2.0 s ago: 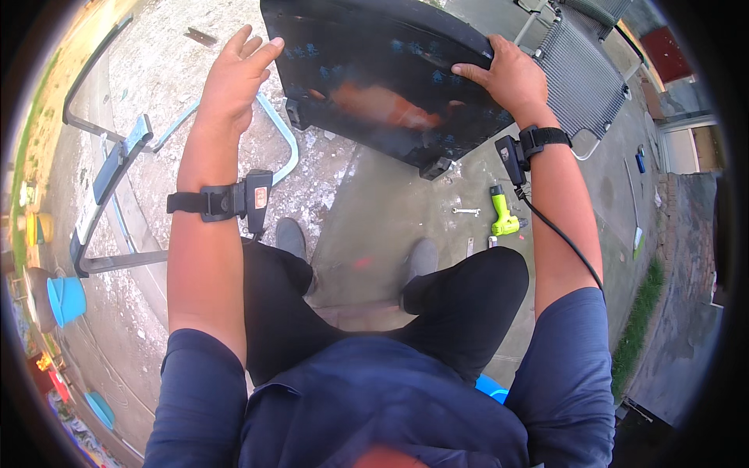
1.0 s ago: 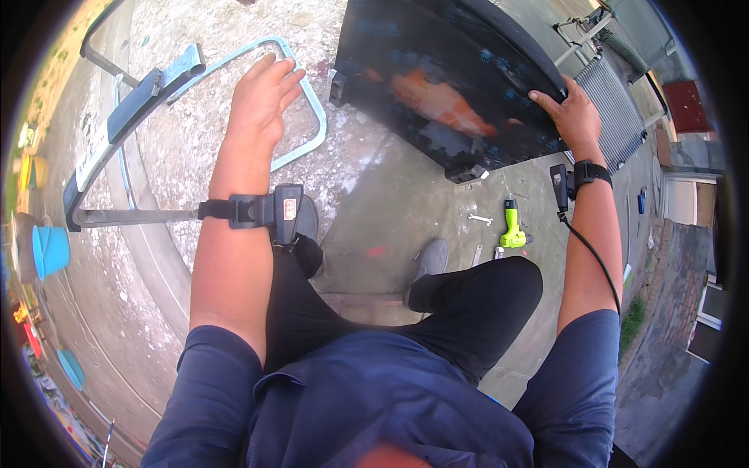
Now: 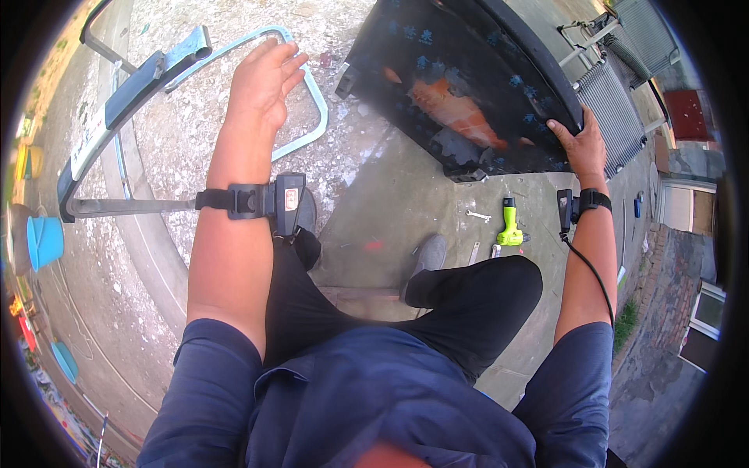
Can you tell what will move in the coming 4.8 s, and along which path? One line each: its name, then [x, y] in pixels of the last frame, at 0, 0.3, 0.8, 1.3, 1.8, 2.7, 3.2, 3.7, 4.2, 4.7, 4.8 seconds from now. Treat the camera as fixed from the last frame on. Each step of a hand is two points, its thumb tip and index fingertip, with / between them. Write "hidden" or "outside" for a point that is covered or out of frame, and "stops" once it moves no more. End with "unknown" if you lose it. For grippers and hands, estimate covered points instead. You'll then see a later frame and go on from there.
black office chair seat with backrest: [459, 89] [459, 89] [460, 89] [460, 88] [475, 102] [502, 164] [516, 176] [528, 182] [538, 206] [525, 228] [524, 232]
left hand: [289, 45]/[277, 41] [288, 46]/[277, 42] [287, 46]/[276, 42] [290, 43]/[281, 42] [313, 51]/[306, 52] [465, 194]/[462, 148] [484, 241]/[504, 207] [449, 139]/[419, 112] [445, 138]/[429, 139] [426, 178]/[402, 167] [424, 187]/[402, 173]

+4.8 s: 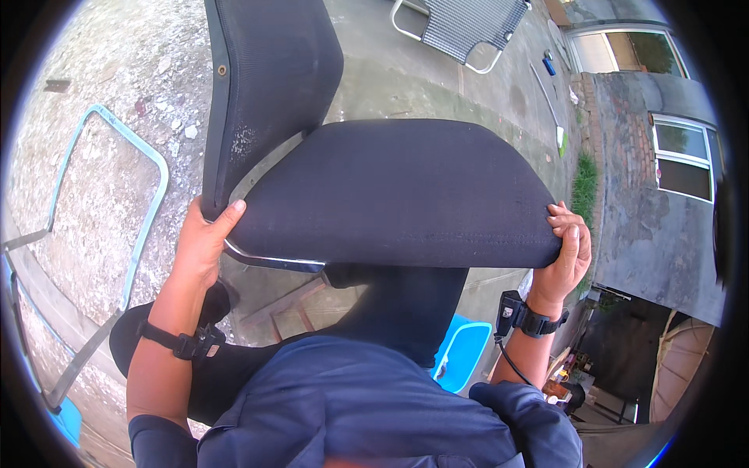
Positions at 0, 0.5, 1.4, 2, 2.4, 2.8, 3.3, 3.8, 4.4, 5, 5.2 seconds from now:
black office chair seat with backrest: [374, 190] [392, 186] [389, 186] [376, 194] [374, 192] [372, 190] [372, 192] [377, 191] [370, 175] [364, 156] [368, 151]
left hand: [240, 202]/[225, 193] [238, 199]/[224, 192] [243, 191]/[228, 189] [245, 190]/[226, 186] [244, 190]/[226, 185] [243, 186]/[226, 185] [244, 182]/[228, 181] [242, 176]/[227, 176] [237, 159]/[221, 162] [216, 141]/[217, 145] [212, 136]/[216, 141]
right hand: [574, 225]/[556, 232] [570, 242]/[551, 249] [573, 231]/[555, 236] [577, 226]/[558, 228] [579, 225]/[559, 224] [580, 224]/[560, 222] [582, 217]/[563, 218] [585, 207]/[566, 207] [593, 175]/[574, 170] [598, 137]/[576, 135] [597, 128]/[577, 126]

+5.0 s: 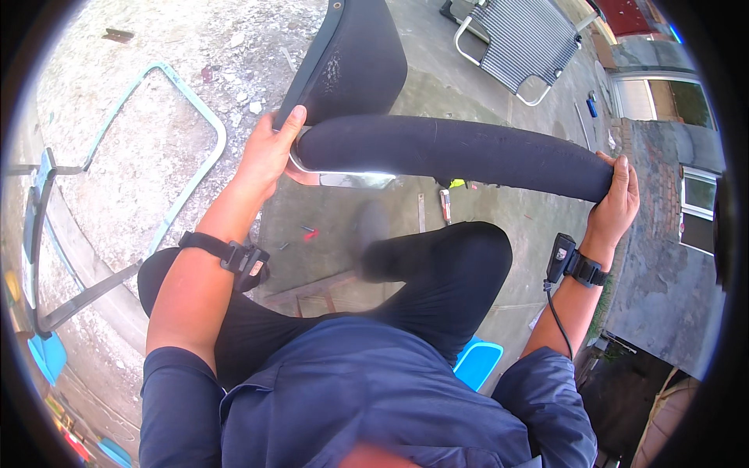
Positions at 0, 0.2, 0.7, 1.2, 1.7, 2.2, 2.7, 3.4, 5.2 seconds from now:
black office chair seat with backrest: [433, 145] [437, 142] [438, 120] [441, 113] [439, 102] [440, 99] [431, 110] [437, 159] [445, 160]
left hand: [301, 106]/[292, 116] [297, 101]/[291, 112] [281, 109]/[286, 117] [280, 118]/[276, 119] [283, 125]/[273, 124] [282, 127]/[275, 125] [258, 93]/[249, 87] [317, 112]/[314, 80] [324, 123]/[310, 91]
right hand: [624, 159]/[606, 157] [624, 151]/[608, 149] [626, 124]/[609, 126] [625, 104]/[608, 105] [624, 92]/[608, 92] [622, 88]/[607, 89] [620, 118]/[608, 120] [621, 167]/[611, 175] [622, 160]/[611, 165]

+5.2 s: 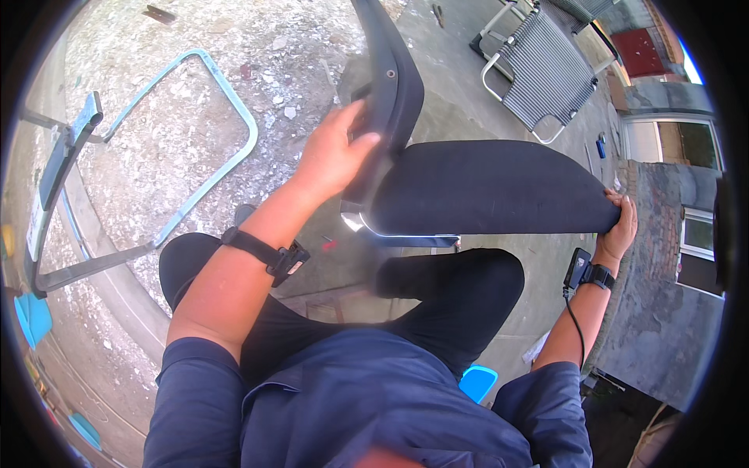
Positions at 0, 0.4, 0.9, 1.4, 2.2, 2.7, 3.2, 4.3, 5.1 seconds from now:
black office chair seat with backrest: [474, 185] [474, 180] [473, 172] [473, 159] [464, 141] [456, 157] [458, 164] [469, 178] [470, 138]
left hand: [370, 136]/[358, 104] [368, 135]/[362, 117] [358, 133]/[353, 120] [343, 129]/[343, 120] [331, 112]/[315, 98] [336, 125]/[316, 105] [335, 122]/[312, 107] [338, 121]/[314, 106] [326, 117]/[312, 118]
right hand: [626, 197]/[617, 201] [628, 185]/[619, 187] [630, 173]/[621, 170] [633, 159]/[624, 154] [634, 145]/[619, 148] [629, 166]/[615, 168] [627, 183]/[612, 183] [622, 205]/[607, 201] [630, 129]/[617, 128]

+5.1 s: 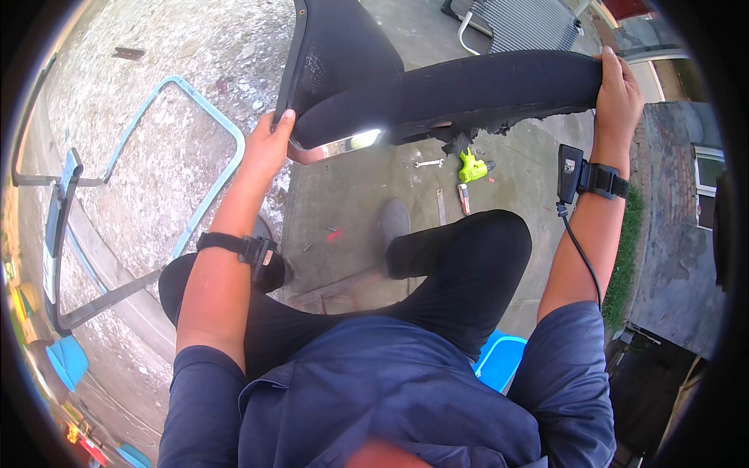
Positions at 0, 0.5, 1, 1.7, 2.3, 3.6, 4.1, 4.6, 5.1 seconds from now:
black office chair seat with backrest: [433, 96] [431, 74] [431, 68] stops
right hand: [607, 50]/[595, 54] [595, 20]/[590, 21] [583, 1]/[582, 5] outside/[571, 0] outside/[572, 5] outside/[571, 3] outside outside outside

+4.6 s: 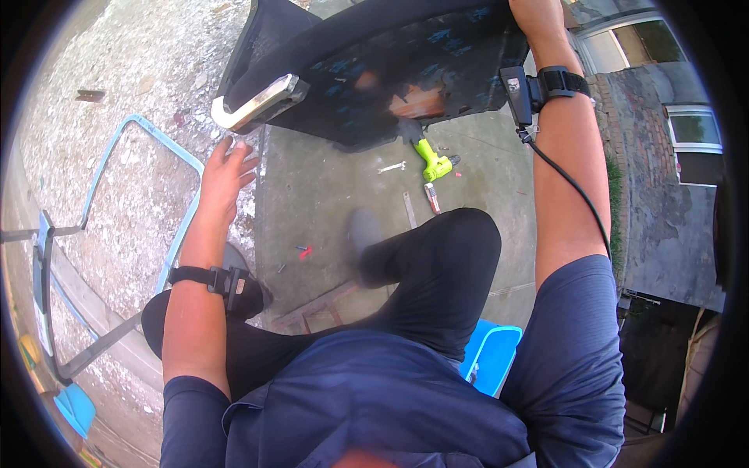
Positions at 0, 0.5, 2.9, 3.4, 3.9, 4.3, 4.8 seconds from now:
black office chair seat with backrest: [372, 70] [378, 70] hidden hidden hidden [413, 78] [406, 75]
left hand: [246, 140]/[237, 140] [247, 139]/[238, 138] [248, 133]/[210, 120] [290, 108]/[274, 67] [286, 113]/[280, 81] [294, 158]/[282, 129] [290, 148]/[269, 122]

